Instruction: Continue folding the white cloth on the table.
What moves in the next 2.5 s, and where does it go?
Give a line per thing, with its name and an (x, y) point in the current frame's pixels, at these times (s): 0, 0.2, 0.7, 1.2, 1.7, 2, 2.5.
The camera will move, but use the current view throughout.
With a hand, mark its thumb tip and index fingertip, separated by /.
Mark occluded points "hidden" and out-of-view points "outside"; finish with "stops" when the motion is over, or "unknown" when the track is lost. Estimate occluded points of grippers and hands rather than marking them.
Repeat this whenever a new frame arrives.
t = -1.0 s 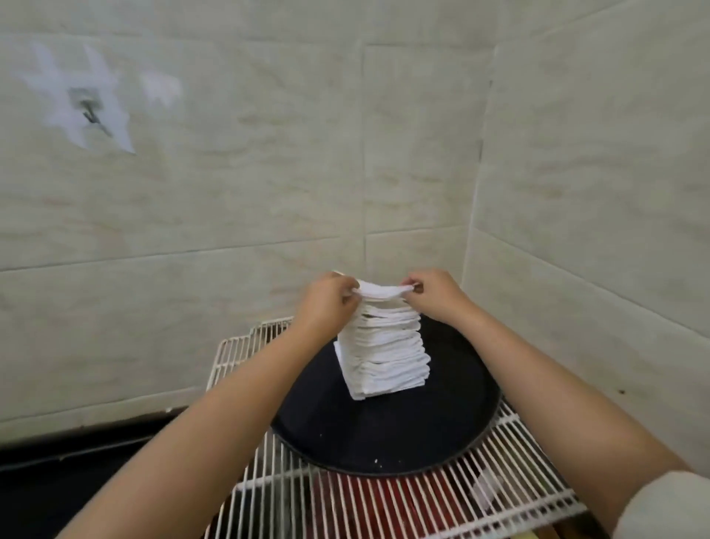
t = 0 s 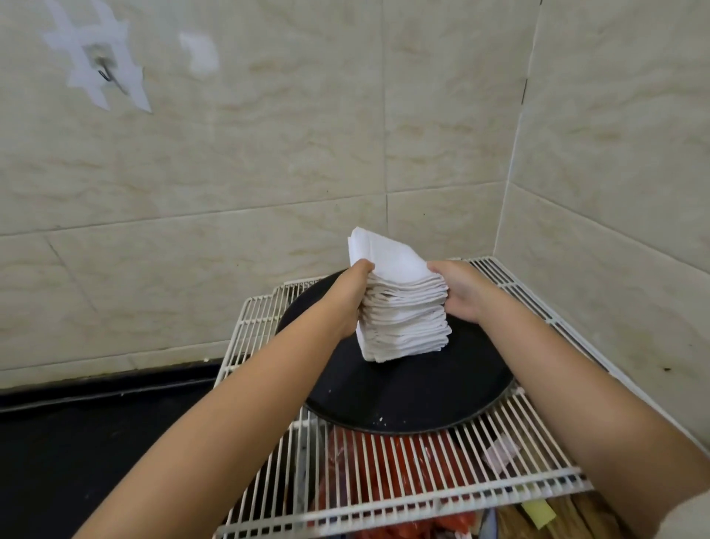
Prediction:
left hand: (370, 266)/(384, 277) (375, 284)/(385, 292) (383, 284)/(393, 296) (367, 277)/(375, 294) (370, 268)/(376, 271) (359, 273)/(368, 272) (366, 266)/(386, 273)
right hand: (421, 270)/(413, 278) (429, 288)/(428, 292) (432, 289)/(427, 294) (420, 288)/(414, 295) (425, 285)/(412, 292) (429, 277)/(435, 291) (436, 262)/(433, 283)

